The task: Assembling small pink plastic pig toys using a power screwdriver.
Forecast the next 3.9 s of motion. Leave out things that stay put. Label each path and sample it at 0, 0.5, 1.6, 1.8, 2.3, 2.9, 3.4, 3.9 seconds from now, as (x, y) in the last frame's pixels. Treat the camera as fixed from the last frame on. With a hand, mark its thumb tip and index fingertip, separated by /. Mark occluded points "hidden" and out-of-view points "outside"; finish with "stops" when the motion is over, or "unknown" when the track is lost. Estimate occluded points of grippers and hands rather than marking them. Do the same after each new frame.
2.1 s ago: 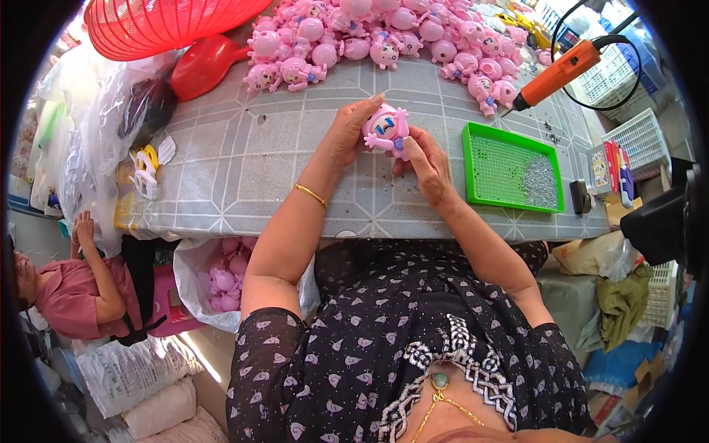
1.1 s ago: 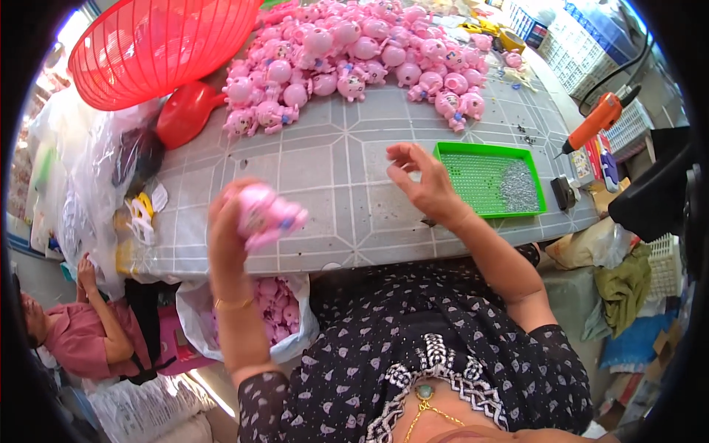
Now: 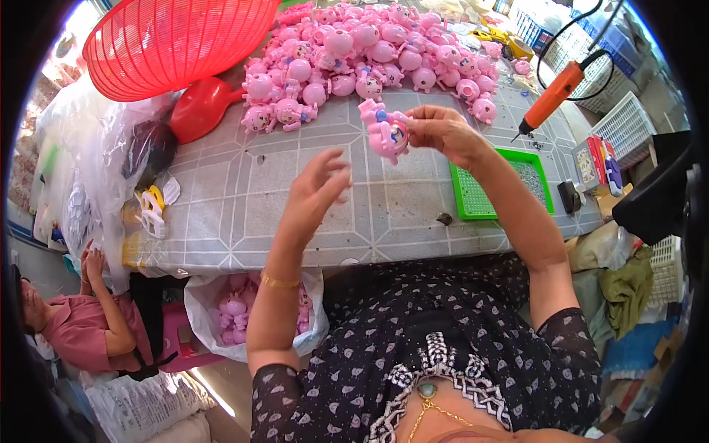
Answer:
pink plastic pig toy: (385, 132) (389, 182) (386, 172) (385, 172) (395, 163) (399, 181) (436, 188) (443, 191)
orange power screwdriver: (553, 96) (553, 96) (553, 96) (553, 96) (553, 96) (553, 96) (535, 110) (544, 129)
left hand: (343, 177)/(341, 156) (382, 146)/(401, 166) (366, 135)/(387, 157) (363, 135)/(386, 146) (395, 180)/(393, 150) (398, 200)/(398, 166) (435, 205)/(434, 177) (446, 209)/(446, 178)
right hand: (408, 120)/(400, 120) (410, 163)/(402, 151) (413, 176)/(403, 176) (414, 174)/(404, 172) (416, 177)/(421, 152) (560, 173)/(588, 168) (522, 103)/(521, 104) (512, 118)/(515, 119)

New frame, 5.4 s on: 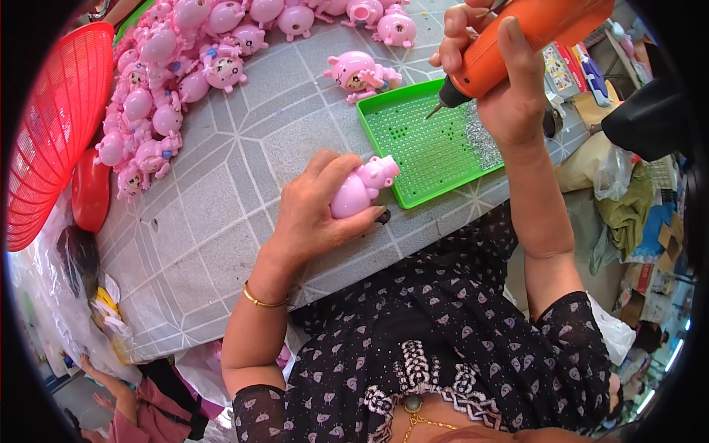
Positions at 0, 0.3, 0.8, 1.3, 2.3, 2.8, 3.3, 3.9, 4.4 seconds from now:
pink plastic pig toy: (360, 187) (363, 189) (368, 191) (365, 191) (369, 192) (367, 191) (367, 192) (364, 190) (316, 165)
orange power screwdriver: (521, 35) (543, 39) (537, 53) (520, 68) (505, 79) (508, 79) (504, 81) (515, 82) (463, 81)
left hand: (377, 212)/(363, 165) (379, 213)/(364, 166) (380, 212)/(370, 167) (376, 207)/(366, 164) (379, 211)/(379, 164) (378, 204)/(375, 161) (377, 207)/(379, 162) (372, 206)/(367, 163) (326, 176)/(314, 145)
right hand: (534, 37)/outside (502, 17)/(490, 0) (564, 85)/(532, 82) (501, 40)/(488, 59) (472, 57)/(469, 81) (481, 59)/(475, 80) (478, 57)/(472, 77) (488, 54)/(485, 76) (397, 66)/(412, 85)

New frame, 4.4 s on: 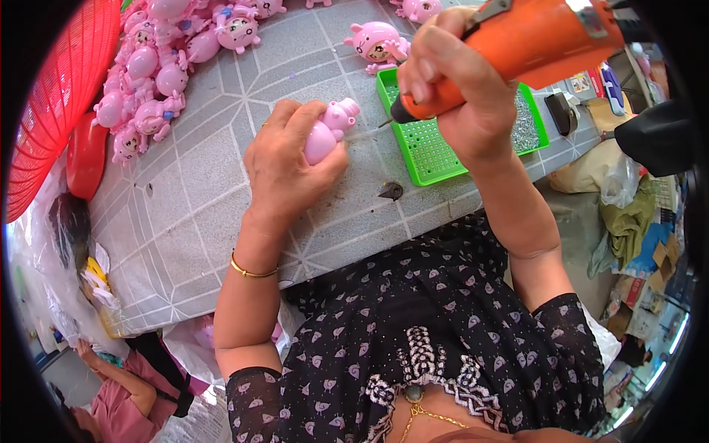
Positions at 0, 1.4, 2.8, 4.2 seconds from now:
pink plastic pig toy: (327, 132) (330, 127) (329, 134) (357, 141)
orange power screwdriver: (504, 53) (526, 72) (533, 52) (504, 25)
left hand: (336, 145)/(326, 112) (366, 159)/(351, 158) (363, 153)/(327, 107) (358, 152)/(352, 117)
right hand: (433, 31)/(445, 53) (508, 31)/(487, 54) (522, 15)/(501, 34) outside/(447, 14)

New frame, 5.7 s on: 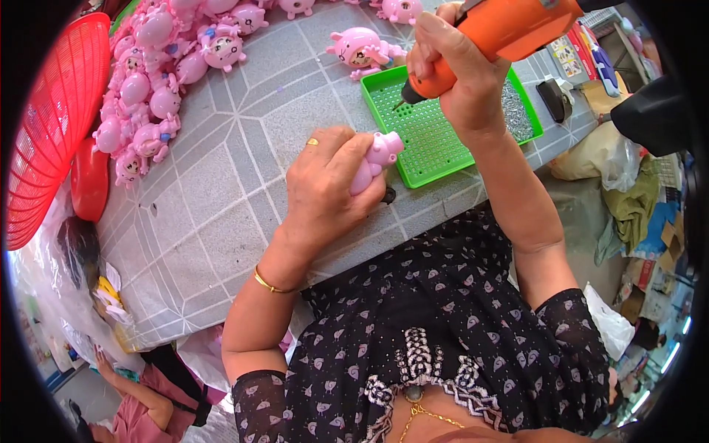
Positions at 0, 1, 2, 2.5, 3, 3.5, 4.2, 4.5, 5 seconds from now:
pink plastic pig toy: (371, 162) (368, 158) (368, 159) (368, 160) (370, 158) (372, 159) (340, 145) (340, 145) (343, 159)
orange power screwdriver: (493, 33) (538, 46) (482, 37) (540, 63) (526, 80) (523, 96) (546, 66) (541, 61) (535, 43)
left hand: (374, 171)/(370, 140) (374, 168)/(367, 139) (377, 169)/(366, 137) (375, 169)/(366, 137) (374, 168)/(364, 138) (376, 170)/(368, 142) (347, 152)/(334, 125) (347, 152)/(336, 125) (335, 146)/(320, 141)
right hand: (418, 17)/(433, 28) (489, 12)/(494, 32) (416, 24)/(427, 38) (529, 34)/(522, 51) (516, 53)/(494, 61) (475, 70)/(491, 102) (515, 40)/(513, 56) (504, 39)/(504, 53) (481, 20)/(490, 29)

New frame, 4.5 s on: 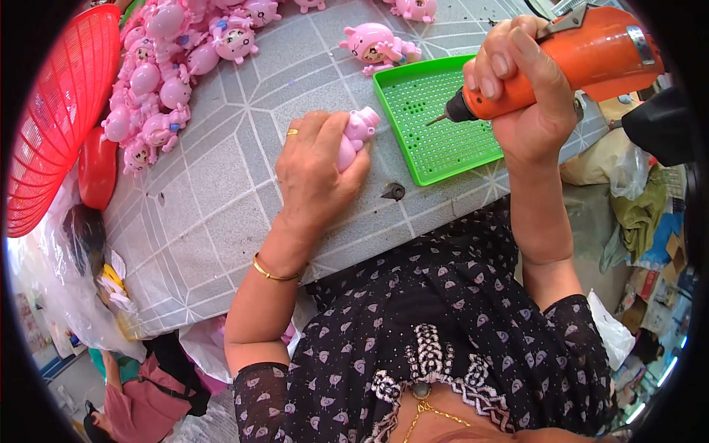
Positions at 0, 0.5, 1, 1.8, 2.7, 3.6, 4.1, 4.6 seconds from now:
pink plastic pig toy: (352, 138) (355, 153) (359, 181) (375, 167) (384, 158) (385, 159) (382, 157) (382, 153)
orange power screwdriver: (558, 64) (552, 46) (525, 43) (543, 48) (552, 76) (542, 71) (527, 68) (543, 63)
left hand: (359, 146)/(349, 119) (347, 140)/(332, 134) (334, 159)/(334, 129) (399, 199)/(376, 132) (401, 185)/(384, 126) (400, 184)/(384, 127) (399, 183)/(378, 128) (400, 178)/(377, 126)
right hand: (523, 40)/(522, 54) (499, 19)/(508, 29) (467, 22)/(473, 27) (495, 19)/(504, 27) (480, 22)/(494, 49) (428, 46)/(461, 60) (394, 73)/(431, 85) (432, 79)/(437, 68)

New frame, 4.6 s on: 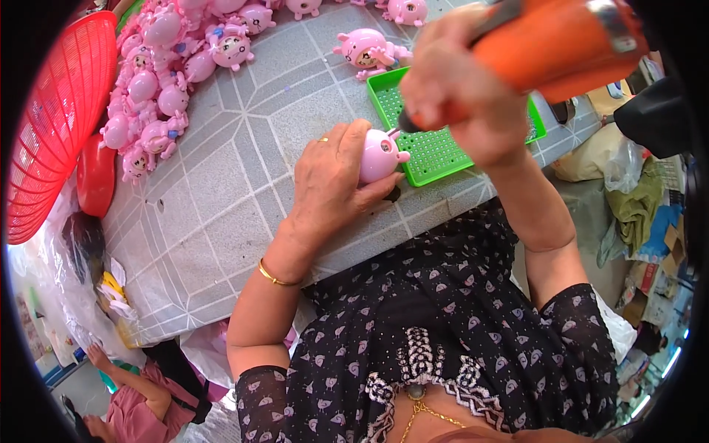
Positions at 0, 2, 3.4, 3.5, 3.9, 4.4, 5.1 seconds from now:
pink plastic pig toy: (376, 155) (382, 156) (377, 156) (377, 155) (375, 157) (378, 154) (233, 235)
orange power screwdriver: (526, 61) (542, 64) (487, 87) (487, 88) (488, 81) (477, 72) (539, 37)
left hand: (394, 179)/(370, 129) (393, 174)/(376, 127) (386, 173)/(372, 126) (386, 173)/(372, 126) (383, 173)/(370, 129) (389, 171)/(368, 127) (167, 231)/(213, 172)
right hand: (420, 81)/(425, 70) (551, 72)/(535, 65) (504, 80)/(489, 84) (505, 90)/(493, 87) (443, 41)/(467, 61) (379, 88)/(408, 77) (516, 26)/(515, 11)

